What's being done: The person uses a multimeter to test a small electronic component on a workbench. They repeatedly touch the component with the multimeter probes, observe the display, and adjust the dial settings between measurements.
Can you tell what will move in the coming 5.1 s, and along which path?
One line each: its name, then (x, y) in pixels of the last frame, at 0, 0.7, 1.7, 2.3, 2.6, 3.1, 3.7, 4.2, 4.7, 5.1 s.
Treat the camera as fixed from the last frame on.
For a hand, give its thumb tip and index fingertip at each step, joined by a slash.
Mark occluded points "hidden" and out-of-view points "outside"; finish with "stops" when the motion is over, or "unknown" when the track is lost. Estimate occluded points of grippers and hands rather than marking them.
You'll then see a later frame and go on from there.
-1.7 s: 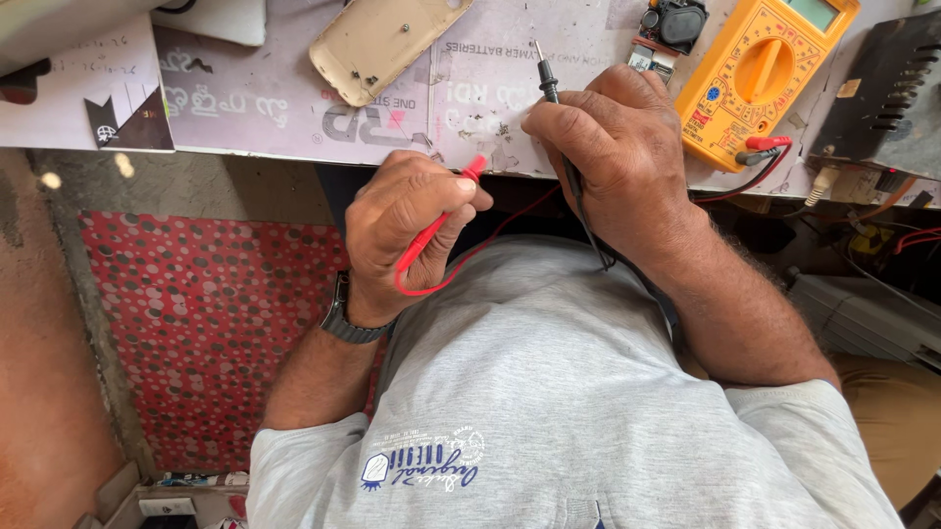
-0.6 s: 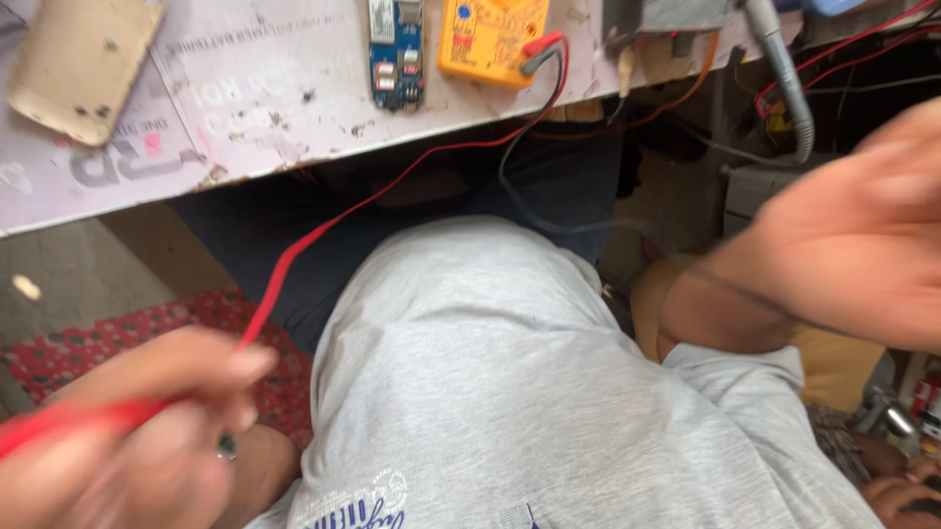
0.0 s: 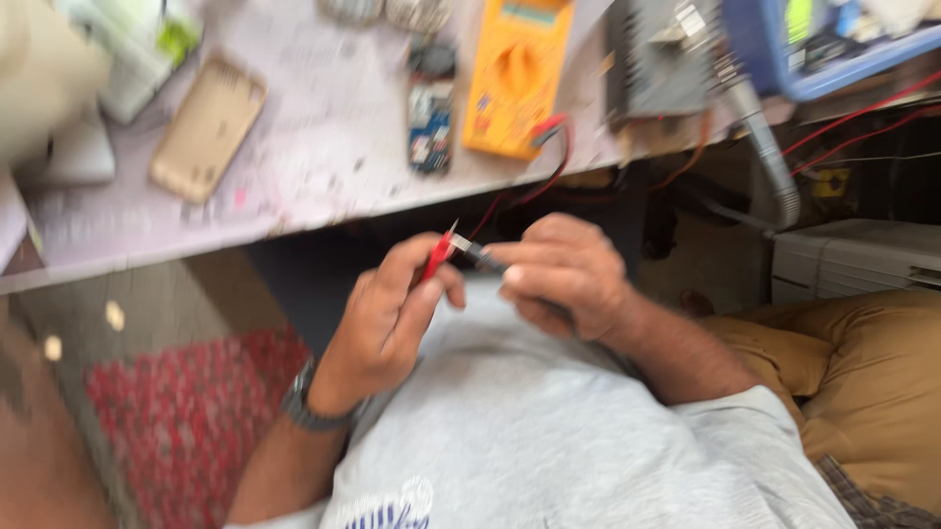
red test probe with lead: (435, 260) (436, 229) (301, 223) (322, 190) (274, 198) (220, 117) (202, 83) (223, 70) (212, 17) (222, 20)
black test probe with lead: (493, 267) (499, 216) (322, 174) (376, 121) (347, 119) (298, 57) outside (339, 58) (351, 25) outside
left hand: (435, 283)/(444, 242) (438, 252)/(453, 215) (304, 235)/(299, 204) (280, 139)/(277, 113) (325, 184)/(296, 146) (253, 107)/(224, 87) (236, 75)/(214, 35) (256, 58)/(240, 19) (244, 22)/outside (261, 12)/outside
right hand: (504, 294)/(516, 272) (502, 250)/(506, 215) (314, 216)/(300, 198) (343, 152)/(341, 142) (323, 164)/(324, 141) (300, 84)/(277, 73) (302, 68)/(318, 28) (333, 61)/(316, 33) (342, 39)/outside (326, 3)/outside

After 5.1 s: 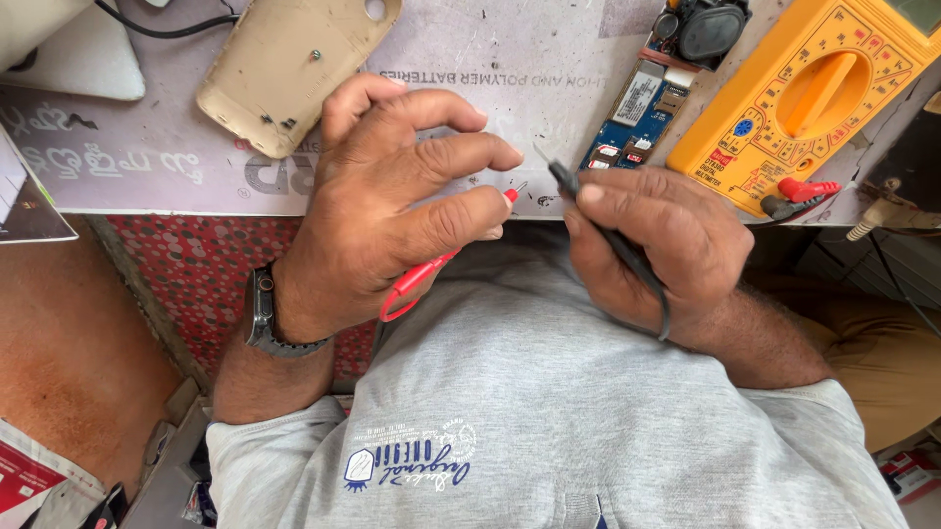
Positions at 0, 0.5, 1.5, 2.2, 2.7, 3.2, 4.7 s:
red test probe with lead: (445, 254) (442, 254) (469, 253) (472, 254) (470, 258) (469, 264) (466, 255)
black test probe with lead: (603, 223) (597, 258) (603, 275) (605, 277) (595, 274) (581, 264) (593, 278)
left hand: (492, 229)/(492, 207) (491, 225)/(498, 208) (514, 240)/(517, 213) (517, 240)/(524, 210) (516, 244)/(523, 212) (506, 249)/(512, 224) (510, 242)/(521, 209)
right hand: (573, 211)/(602, 198) (578, 239)/(589, 233) (581, 244)/(592, 250) (582, 246)/(592, 252) (570, 249)/(582, 248) (566, 262)/(584, 255) (570, 252)/(583, 253)

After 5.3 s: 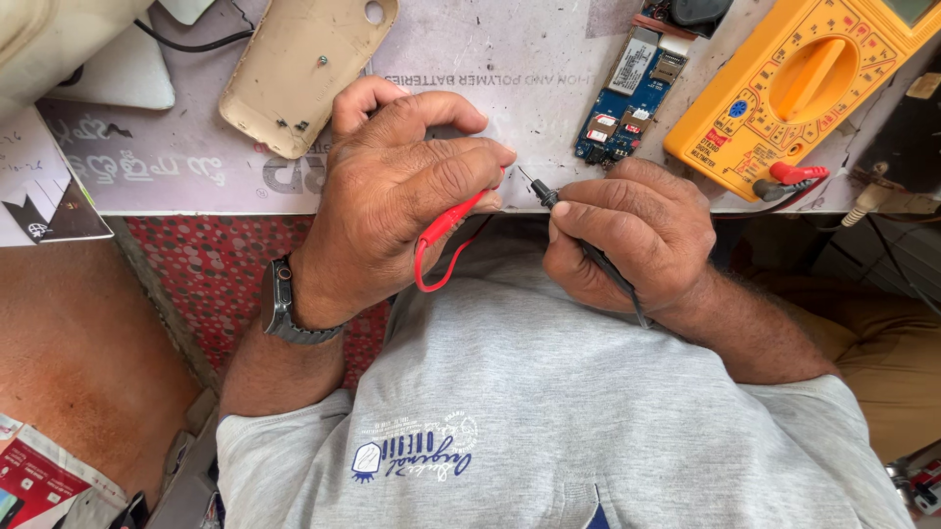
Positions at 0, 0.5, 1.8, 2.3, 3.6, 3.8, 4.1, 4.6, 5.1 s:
yellow digital multimeter: (809, 84) (809, 84) (809, 84) (809, 84) (581, 231) (574, 239) (556, 269) (529, 267) (523, 258)
red test probe with lead: (457, 215) (461, 202) (439, 231) (422, 294) (514, 289) (504, 298) (500, 330) (480, 329) (475, 316)
black test probe with lead: (579, 234) (581, 222) (564, 245) (833, 306) (646, 320) (662, 319) (696, 336) (637, 333) (645, 302)
left hand: (501, 201)/(500, 169) (507, 191)/(507, 155) (513, 227)/(496, 203) (500, 295)/(488, 271) (562, 315)/(589, 237) (561, 318)/(601, 258) (551, 352)/(578, 269) (521, 346)/(550, 261) (514, 334)/(548, 255)
right hand: (557, 209)/(569, 210) (561, 200)/(574, 197) (564, 248)/(571, 243) (735, 283)/(797, 288) (543, 319)/(620, 318) (567, 330)/(631, 314) (667, 376)/(690, 313) (584, 299)/(596, 286) (588, 276)/(594, 264)

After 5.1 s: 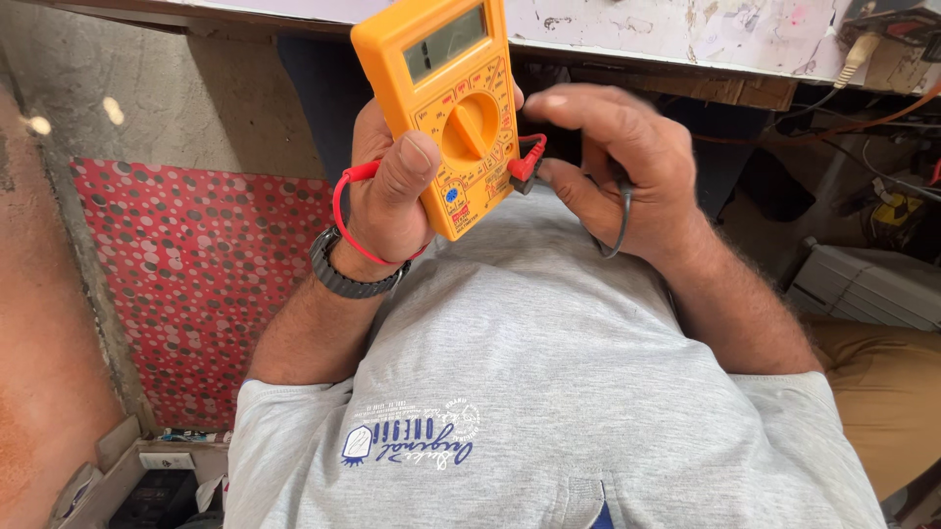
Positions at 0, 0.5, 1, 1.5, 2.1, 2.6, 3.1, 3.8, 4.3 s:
yellow digital multimeter: (450, 115) (451, 117) (472, 118) (396, 162) (417, 150) (432, 156) (441, 160) (457, 159) (464, 164)
red test probe with lead: (365, 170) (374, 173) (375, 245) (358, 218) (341, 190) stops
black test probe with lead: (623, 191) (590, 179) (612, 133) (537, 176) (527, 224) (530, 237) (535, 255) (513, 235) (532, 249)
left hand: (413, 160)/(482, 86) (410, 170)/(481, 86) (418, 202)/(397, 132) (395, 238)/(424, 130) (428, 216)/(441, 156) (417, 189)/(450, 149) (428, 199)/(463, 162) (457, 197)/(462, 158) (458, 191)/(478, 167)
right hand: (543, 168)/(550, 117) (495, 239)/(524, 107) (516, 167)/(534, 110) (458, 217)/(471, 174) (465, 222)/(463, 187) (470, 223)/(465, 198) (473, 228)/(479, 207) (471, 224)/(479, 196) (507, 228)/(503, 205)

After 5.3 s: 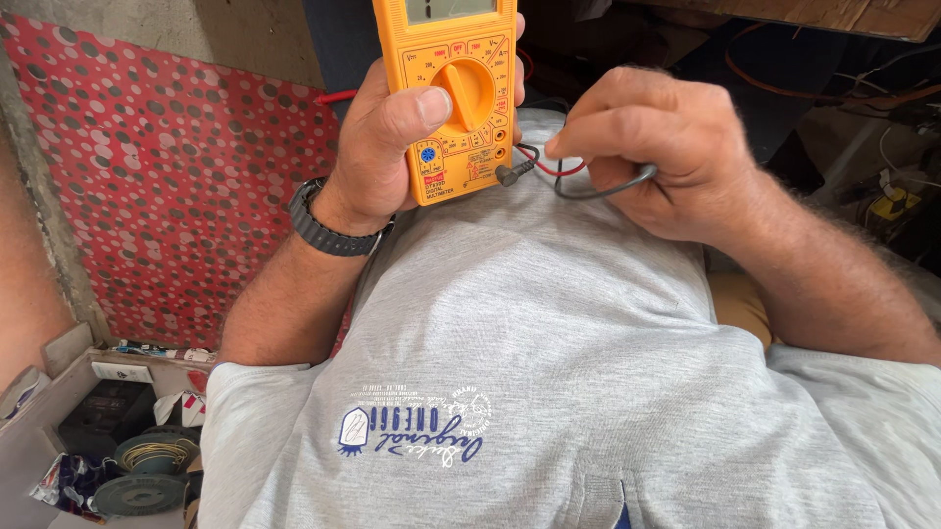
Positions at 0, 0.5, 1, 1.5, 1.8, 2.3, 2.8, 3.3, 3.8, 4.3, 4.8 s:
yellow digital multimeter: (456, 88) (461, 80) (466, 74) (425, 75) (432, 75) (443, 77) (447, 79) (453, 74) (455, 69) (440, 54) (445, 58)
black test probe with lead: (644, 173) (557, 200) (571, 201) (607, 175) (603, 172) (585, 177) (567, 178) (552, 181) (537, 179) (589, 175) (613, 214)
left hand: (432, 105)/(498, 37) (449, 94)/(498, 61) (461, 88)/(496, 55) (400, 95)/(472, 10) (410, 91)/(479, 21) (421, 97)/(482, 26) (427, 95)/(484, 52) (441, 89)/(491, 52) (441, 75)/(500, 46) (420, 60)/(488, 19) (407, 67)/(492, 0)
right hand: (565, 150)/(555, 141) (531, 168)/(513, 133) (524, 160)/(540, 127) (536, 151)/(547, 120) (532, 153)/(542, 122) (517, 158)/(529, 118) (516, 153)/(523, 116) (525, 147)/(523, 112) (527, 142)/(520, 110) (568, 118)/(544, 99) (544, 160)/(545, 150)

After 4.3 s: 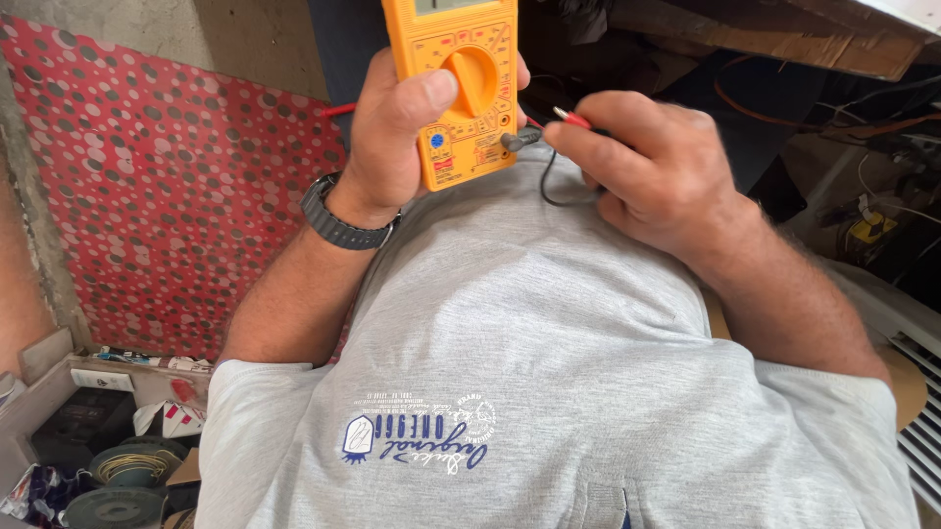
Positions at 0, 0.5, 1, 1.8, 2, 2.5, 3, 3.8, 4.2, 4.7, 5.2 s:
yellow digital multimeter: (459, 79) (464, 84) (469, 80) (453, 73) (465, 78) (629, 151) outside hidden hidden outside outside
red test probe with lead: (340, 110) (340, 110) (340, 110) (340, 110) (340, 110) (340, 110) (340, 110) (340, 110) (340, 110) (294, 91) (574, 23)
black test probe with lead: (595, 197) (620, 236) (604, 226) (578, 204) (652, 209) (809, 265) (780, 258) (743, 229) (695, 151) (652, 156) (662, 80)
left hand: (441, 85)/(504, 49) (430, 92)/(509, 31) (437, 86)/(510, 34) (426, 66)/(493, 44) (431, 87)/(508, 47) (618, 156)/(654, 88) outside (368, 91)/(372, 65) (233, 70)/(240, 77) (267, 30)/(270, 25) (585, 50)/outside
right hand: (576, 143)/(555, 125) (555, 182)/(557, 174) (543, 171)/(546, 156) (539, 164)/(529, 149) (566, 178)/(588, 139) (856, 343)/(849, 207) (740, 277)/(774, 271) (667, 241)/(710, 250) (648, 167)/(634, 163) (650, 184)/(634, 158) (654, 116)/(704, 45)

